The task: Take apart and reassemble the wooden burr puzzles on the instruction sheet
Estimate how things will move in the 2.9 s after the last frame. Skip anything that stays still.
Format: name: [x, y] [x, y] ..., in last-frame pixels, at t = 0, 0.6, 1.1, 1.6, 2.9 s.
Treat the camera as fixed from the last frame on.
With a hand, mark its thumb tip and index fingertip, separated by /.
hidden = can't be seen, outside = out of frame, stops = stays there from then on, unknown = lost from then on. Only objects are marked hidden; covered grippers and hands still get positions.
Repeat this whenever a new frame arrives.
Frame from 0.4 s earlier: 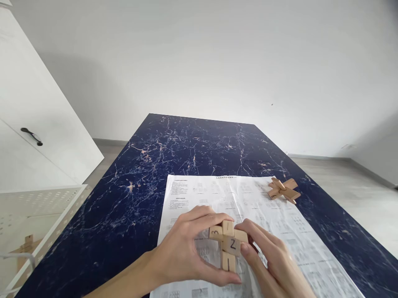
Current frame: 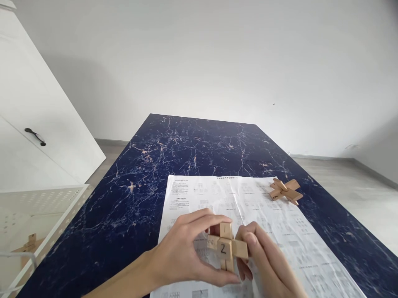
chunky pale wooden burr puzzle: [226, 247] [221, 236] [232, 230] [293, 212] [291, 205]
left hand: [243, 286]/[234, 225] [234, 263]/[227, 221] [237, 267]/[224, 200] [220, 215]/[216, 203] [169, 171]/[168, 179]
right hand: [250, 227]/[243, 258] [231, 231]/[226, 247] [246, 224]/[243, 246] [304, 215]/[301, 225] [295, 210]/[291, 228]

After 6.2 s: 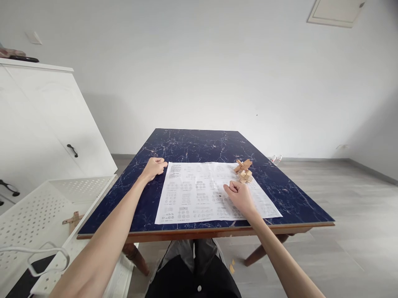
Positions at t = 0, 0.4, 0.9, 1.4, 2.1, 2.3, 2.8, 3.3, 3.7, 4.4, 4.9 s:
flat slotted wooden piece 1: [243, 166] [243, 166] [243, 166] [243, 166] [238, 168] [236, 164] [213, 155] [190, 168] [188, 173] stops
flat slotted wooden piece 3: hidden hidden hidden hidden hidden hidden [213, 156] [191, 169] [190, 173] stops

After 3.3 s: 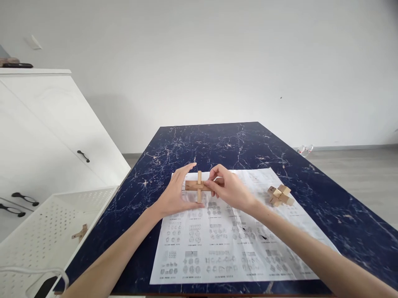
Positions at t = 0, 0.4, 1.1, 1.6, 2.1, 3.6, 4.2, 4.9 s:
left hand: [205, 207]/[197, 166] [204, 211]/[202, 178] [202, 210]/[202, 177] [200, 211]/[202, 177] [203, 216]/[201, 178] [204, 215]/[206, 176] [206, 215]/[204, 176] [206, 218]/[204, 176]
right hand: [206, 180]/[214, 180] [204, 184]/[212, 186] [206, 188]/[205, 191] [206, 186]/[205, 191] [205, 185]/[204, 191] [207, 192]/[208, 200] [209, 179]/[210, 194] [209, 179]/[213, 194]

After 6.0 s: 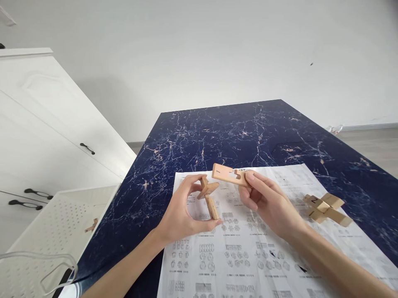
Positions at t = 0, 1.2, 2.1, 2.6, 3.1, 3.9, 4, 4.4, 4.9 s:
flat slotted wooden piece 1: [230, 175] [220, 200] [211, 198] [206, 196] stops
flat slotted wooden piece 2: [208, 190] [206, 193] [210, 203] [210, 207] [200, 203] [162, 175] [158, 171] [193, 189] [209, 223]
flat slotted wooden piece 3: [210, 201] [210, 203] [211, 205] [208, 211] [210, 214] [213, 207] [216, 201] [223, 184] [219, 188]
left hand: [222, 222]/[210, 178] [221, 224]/[208, 178] [219, 229]/[212, 189] [214, 217]/[211, 207] [201, 210]/[199, 207] [176, 175]/[174, 188] [168, 168]/[173, 177] [190, 187]/[190, 201] [213, 225]/[203, 222]
right hand: [245, 173]/[249, 194] [224, 196]/[224, 201] [216, 215]/[222, 229] [214, 219]/[223, 231] [209, 222]/[219, 235] [219, 216]/[228, 231] [222, 210]/[228, 224] [230, 191]/[231, 196] [230, 189]/[229, 190]

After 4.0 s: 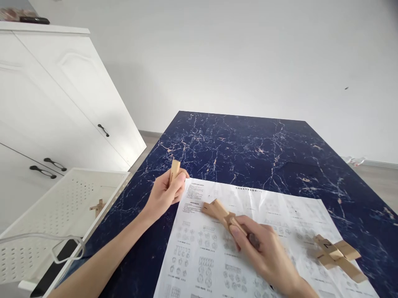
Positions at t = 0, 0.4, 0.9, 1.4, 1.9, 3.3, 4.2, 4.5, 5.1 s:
chunky pale wooden burr puzzle: [338, 256] [338, 256] [338, 256] [338, 256] [338, 256] [338, 256] [338, 256] [335, 253] [271, 222]
flat slotted wooden piece 1: [215, 212] [215, 212] [215, 212] [221, 221] [221, 226] [199, 192] [190, 187] stops
flat slotted wooden piece 2: [174, 174] [204, 198] [213, 234] [217, 235] [217, 234] [194, 197] [188, 196] stops
flat slotted wooden piece 3: [228, 219] [236, 201] [230, 203] [224, 206] [223, 209] hidden [191, 178] stops
left hand: [186, 175]/[187, 183] [203, 197]/[199, 209] [219, 239]/[207, 232] [222, 241]/[208, 233] [224, 244]/[216, 223] [206, 201]/[210, 192] [228, 228]/[233, 225] [229, 231]/[236, 228] [239, 224]/[236, 213]
right hand: [231, 228]/[233, 242] [241, 210]/[239, 213] [241, 208]/[238, 206] [238, 211]/[231, 203] [234, 213]/[225, 205] [236, 213]/[230, 208] [285, 229]/[273, 219] [330, 258]/[334, 234] [277, 231]/[267, 211]

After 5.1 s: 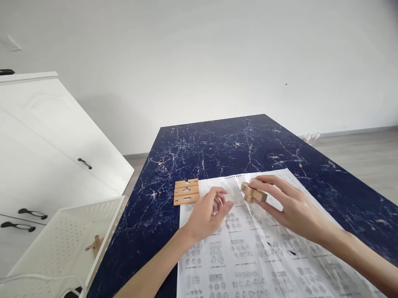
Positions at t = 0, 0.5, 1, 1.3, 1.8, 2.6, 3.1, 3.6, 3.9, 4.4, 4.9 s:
chunky pale wooden burr puzzle: [254, 193] [228, 195] [230, 196] [235, 201] [237, 209] [237, 210] [237, 208] [229, 203] [229, 201] [228, 201] [230, 198]
left hand: [232, 203]/[229, 198] [233, 203]/[234, 194] [240, 209]/[234, 194] [242, 209]/[239, 205] [237, 205]/[236, 221] [235, 205]/[231, 222] [234, 206]/[242, 216] [230, 197]/[237, 197] [233, 193]/[238, 196] [232, 192]/[237, 198] [233, 196]/[236, 193]
right hand: [260, 199]/[250, 186] [236, 206]/[233, 185] [240, 203]/[241, 206] [243, 205]/[253, 213] [246, 209]/[244, 211] [244, 206]/[240, 208] [241, 206]/[238, 206] [239, 208]/[234, 202] [240, 205]/[235, 200] [239, 205]/[237, 203] [239, 208]/[237, 207]

